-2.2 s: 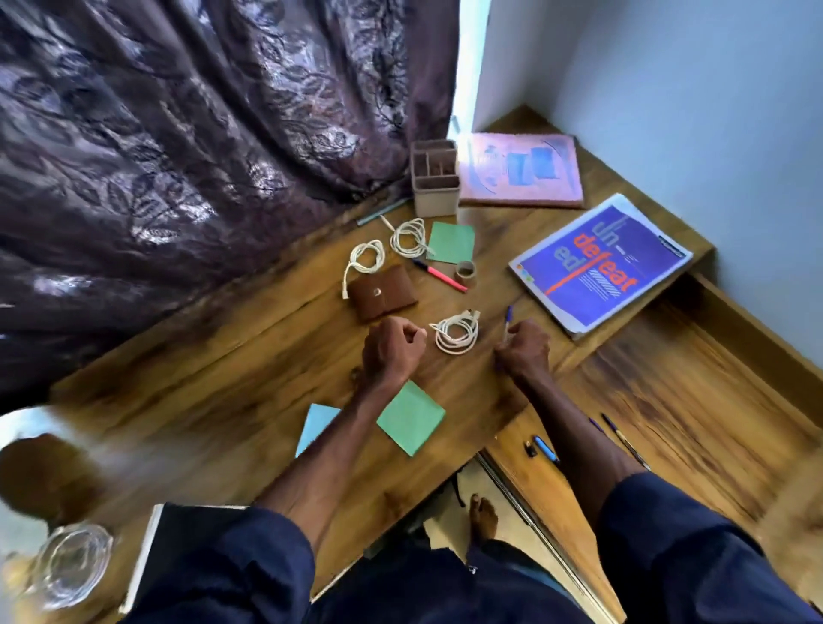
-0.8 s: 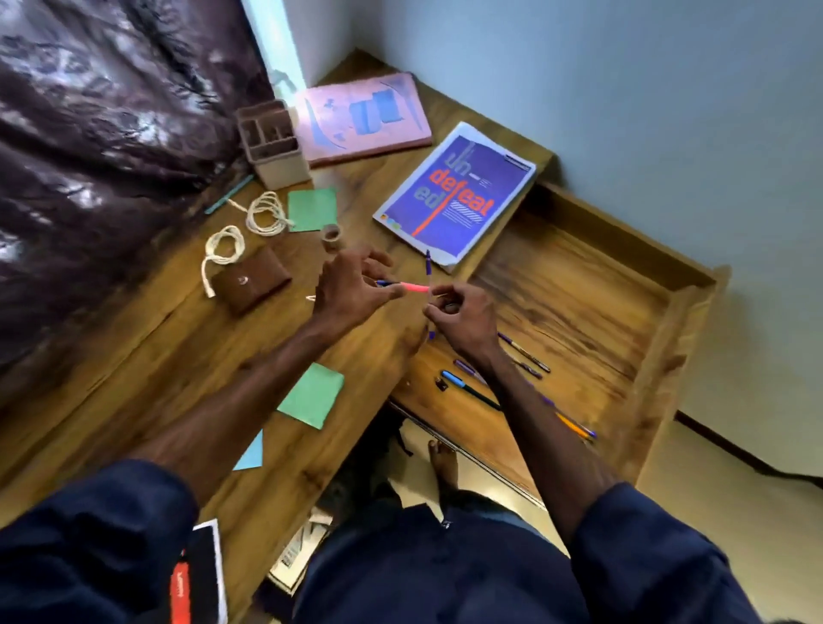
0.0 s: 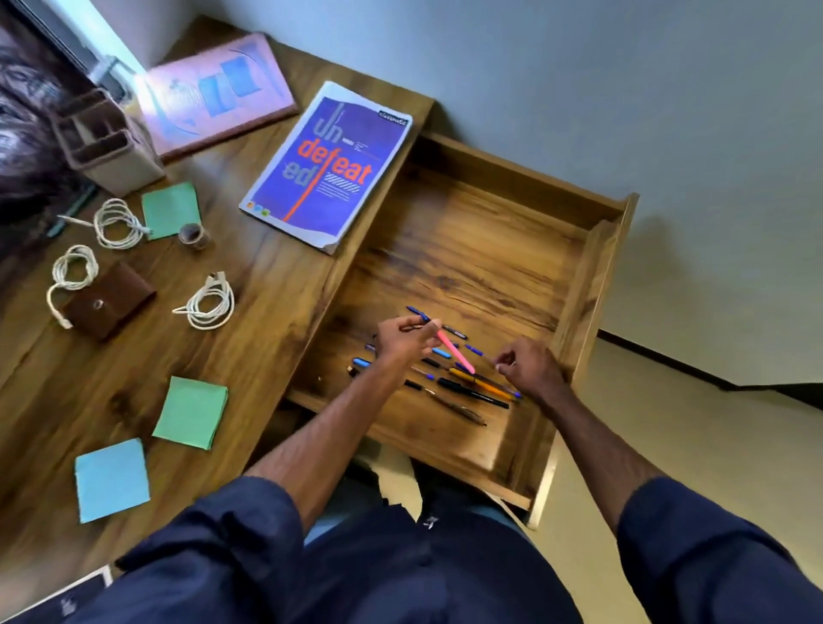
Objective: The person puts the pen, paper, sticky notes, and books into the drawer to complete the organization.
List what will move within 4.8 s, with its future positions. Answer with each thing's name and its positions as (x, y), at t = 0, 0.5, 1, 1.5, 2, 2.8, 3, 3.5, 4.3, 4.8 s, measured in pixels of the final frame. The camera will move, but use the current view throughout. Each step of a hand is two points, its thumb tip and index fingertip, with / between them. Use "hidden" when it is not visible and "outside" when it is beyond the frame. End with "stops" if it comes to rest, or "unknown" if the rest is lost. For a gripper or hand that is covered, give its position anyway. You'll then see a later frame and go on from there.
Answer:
pink pen with dark cap: (450, 346) (437, 348) (425, 340) (495, 346) (494, 357) (498, 367) stops
left hand: (440, 324)/(427, 324) (429, 329)/(417, 326) (430, 336)/(418, 334) (436, 349)/(428, 339) (423, 358)/(421, 351) (349, 336)/(347, 331) (261, 328)/(263, 323) (52, 392)/(57, 385) (2, 426)/(6, 410) (8, 348)/(11, 329)
right hand: (500, 367)/(496, 364) (495, 370)/(495, 369) (431, 348)/(431, 344) (497, 349)/(497, 344) (504, 357)/(502, 352) (382, 327)/(382, 318) (302, 323)/(302, 316) (117, 357)/(115, 341) outside (56, 213)/(44, 206)

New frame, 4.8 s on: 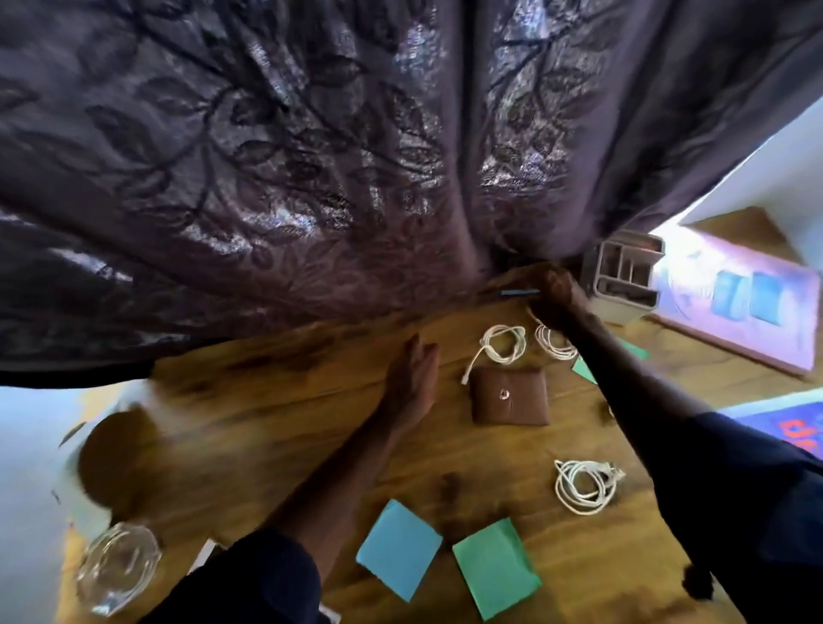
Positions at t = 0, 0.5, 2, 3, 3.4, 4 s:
teal pen: (530, 292) (450, 349) outside outside outside outside
left hand: (427, 370)/(434, 350) (429, 361)/(437, 369) outside outside outside outside
right hand: (540, 300)/(530, 280) (482, 352)/(465, 340) outside outside outside outside

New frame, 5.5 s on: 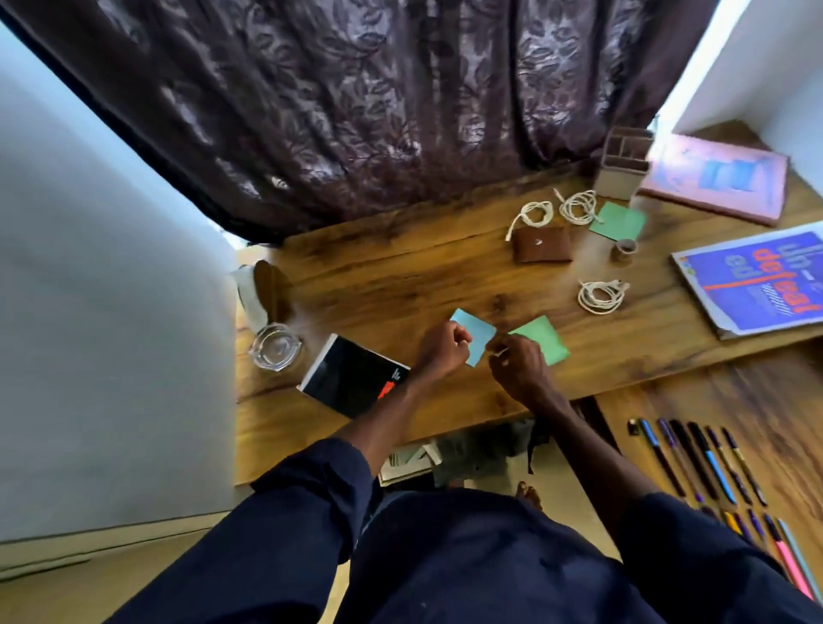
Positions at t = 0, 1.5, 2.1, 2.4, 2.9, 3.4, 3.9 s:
thick coiled white cable: (602, 296) (602, 296) (599, 290) (591, 269) (606, 273) (634, 278) (673, 336)
coiled white cable with loose end: (535, 215) (535, 215) (535, 215) (535, 215) (536, 213) (565, 188) (635, 298)
left hand: (461, 342)/(466, 340) (538, 306)/(549, 321) (570, 275)/(574, 281) (549, 246)/(550, 250) (532, 206)/(517, 204) (556, 182)/(548, 181) (630, 305)/(620, 299)
right hand: (499, 360)/(493, 348) (594, 330)/(582, 318) (603, 304)/(610, 287) (597, 283)/(603, 267) (608, 285)/(615, 272) (628, 286)/(636, 278) (699, 343)/(707, 341)

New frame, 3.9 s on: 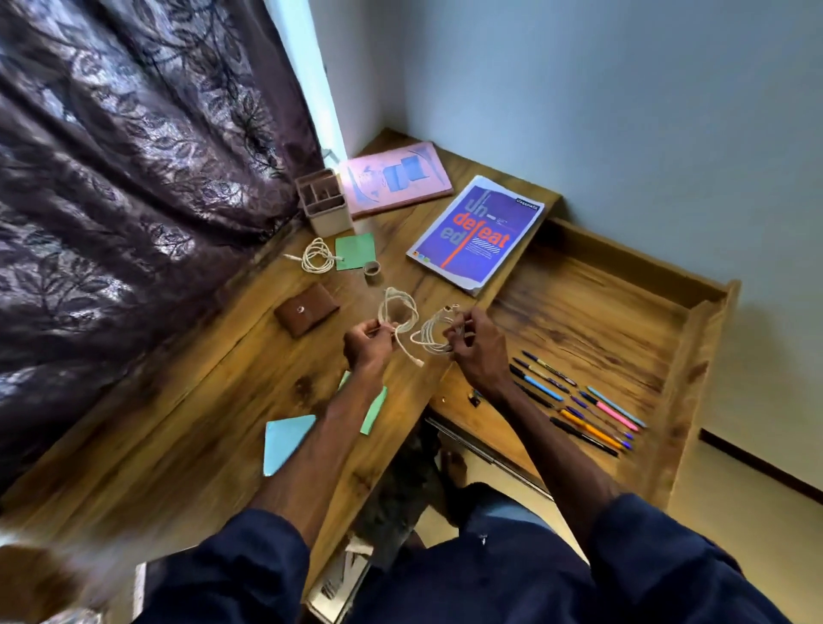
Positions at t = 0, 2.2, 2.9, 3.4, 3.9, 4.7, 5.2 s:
thick coiled white cable: (437, 331) (517, 309) stops
coiled white cable with loose end: (399, 313) (502, 327) stops
small coiled white cable: (316, 256) (316, 256) (316, 256) (316, 256) (317, 251) (504, 244) (553, 281)
left hand: (394, 326)/(386, 324) (497, 337)/(496, 345) (464, 313)/(469, 311) (338, 269)/(332, 264) (318, 255)/(323, 255) (504, 260)/(515, 247) (508, 266)/(510, 243)
right hand: (451, 329)/(454, 324) (533, 308)/(533, 289) (490, 295)/(480, 282) (421, 279)/(412, 275) (429, 271)/(421, 270) (520, 246)/(515, 245) (560, 274)/(562, 282)

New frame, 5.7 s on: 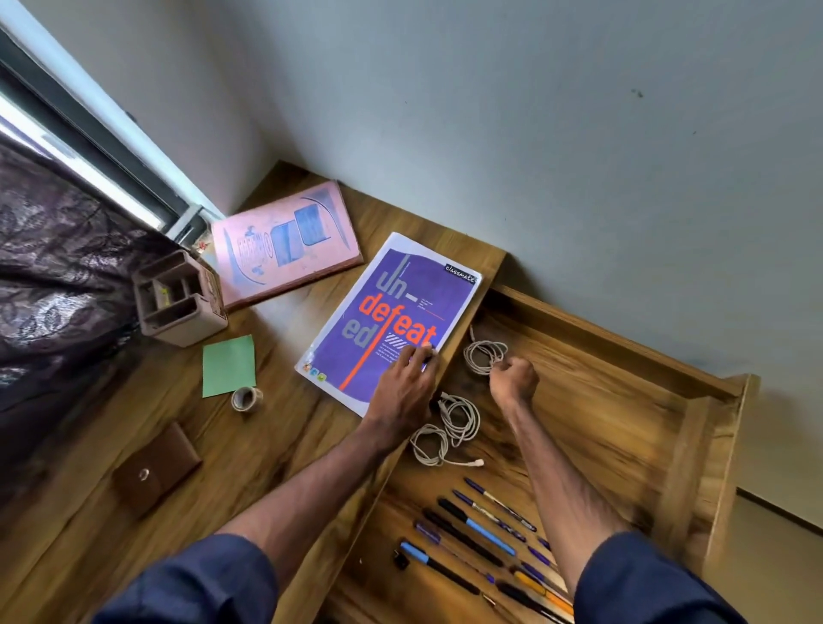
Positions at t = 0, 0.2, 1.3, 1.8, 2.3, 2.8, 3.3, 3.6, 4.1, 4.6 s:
brown leather wallet: (156, 470) (156, 470) (156, 470) (156, 470) (156, 470) (156, 470) (156, 470) (159, 462) (167, 462) (232, 412)
small tape roll: (244, 399) (244, 399) (244, 399) (244, 399) (244, 399) (244, 399) (244, 399) (244, 401) (259, 404) (327, 406)
left hand: (426, 401)/(432, 355) (427, 401)/(432, 355) (188, 485)/(211, 464) (153, 553)/(172, 533) (159, 591)/(179, 570) outside/(195, 610) (141, 501)/(134, 477) (150, 477)/(104, 463) (167, 472)/(121, 459) (203, 409)/(216, 401)
right hand: (500, 364)/(497, 369) (504, 375)/(504, 371) (270, 489)/(265, 462) (236, 555)/(247, 518) (261, 612)/(263, 561) outside/(291, 610) (232, 471)/(235, 442) (235, 428)/(236, 398) (248, 424)/(244, 409) (309, 424)/(320, 423)

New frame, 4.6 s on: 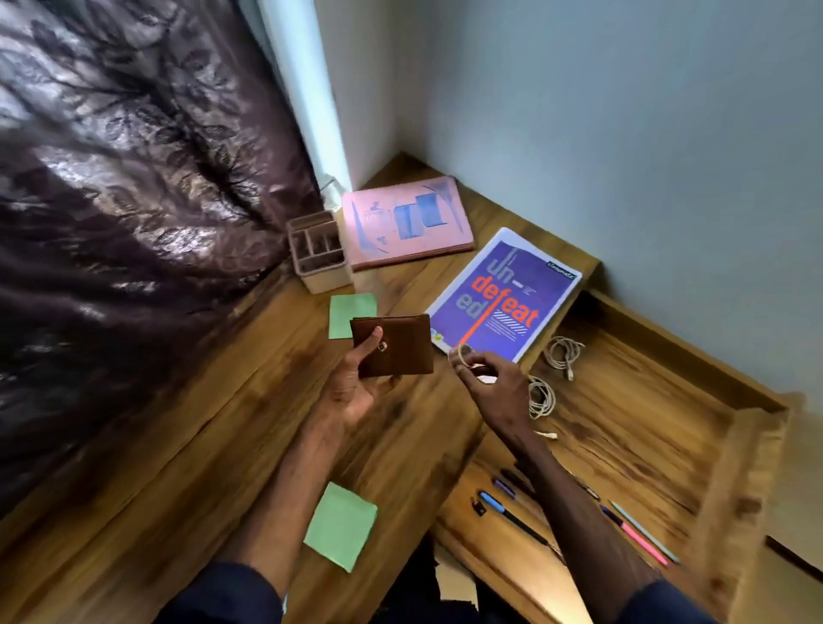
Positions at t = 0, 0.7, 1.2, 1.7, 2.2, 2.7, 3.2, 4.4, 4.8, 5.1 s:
brown leather wallet: (392, 345) (596, 427) (609, 426) (598, 429) stops
small tape roll: (460, 356) (659, 437) (657, 443) (632, 401) (618, 381) (615, 381) (615, 381) (615, 381) hidden hidden
beige desk organizer: (319, 251) (319, 251) (319, 251) (319, 251) (319, 251) (319, 251) (319, 251) (487, 284) (584, 330) (656, 366)
left hand: (385, 334)/(390, 330) (592, 419)/(581, 408) (605, 417)/(588, 405) (586, 414)/(580, 409) (591, 399)/(592, 400) (521, 338)/(518, 338) (344, 311)/(322, 281) (459, 343)/(462, 336) (584, 370)/(589, 335) (664, 370)/(622, 347)
right hand: (457, 363)/(464, 366) (658, 444)/(666, 439) (660, 452)/(667, 444) (636, 407)/(639, 401) (619, 392)/(624, 378) (546, 330)/(547, 329) (400, 331)/(399, 322) (481, 290)/(489, 295) (608, 349)/(603, 339) (667, 395)/(663, 373)

